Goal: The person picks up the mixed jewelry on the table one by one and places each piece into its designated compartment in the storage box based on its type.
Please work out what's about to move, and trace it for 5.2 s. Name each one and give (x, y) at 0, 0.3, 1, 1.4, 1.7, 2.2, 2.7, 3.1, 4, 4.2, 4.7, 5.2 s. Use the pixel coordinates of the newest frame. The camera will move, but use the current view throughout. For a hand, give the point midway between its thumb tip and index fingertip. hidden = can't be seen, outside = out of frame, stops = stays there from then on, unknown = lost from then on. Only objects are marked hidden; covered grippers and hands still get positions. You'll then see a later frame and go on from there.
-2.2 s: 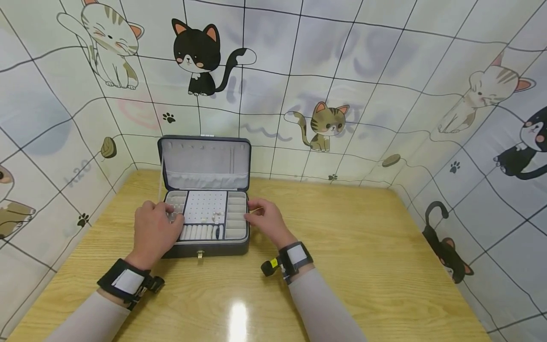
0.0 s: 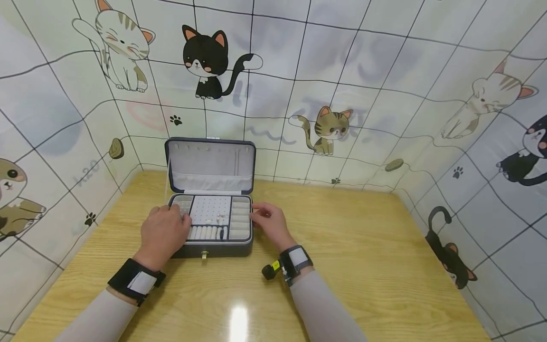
left hand: (183, 219) (182, 218) (209, 223) (240, 252) (240, 253) (239, 243) (249, 250) (246, 249) (248, 252) stops
right hand: (253, 211) (253, 211) (263, 214) (253, 244) (264, 249) (276, 243) (274, 244) stops

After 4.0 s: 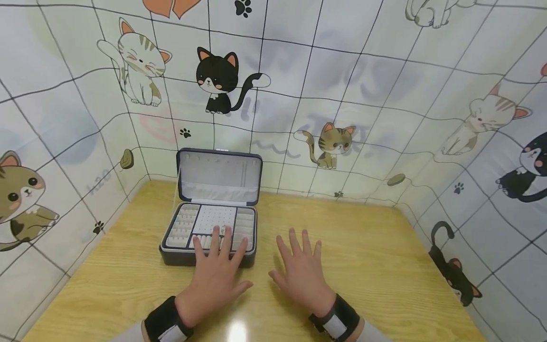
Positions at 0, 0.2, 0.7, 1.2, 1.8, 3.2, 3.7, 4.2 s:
dark blue jewelry box lid: (219, 177) (219, 177) (219, 177) (219, 177) (219, 177) (219, 178) (217, 181) (213, 189)
left hand: (253, 261) (254, 262) (254, 263) (255, 263) (246, 239) (180, 183) (178, 184) (183, 196)

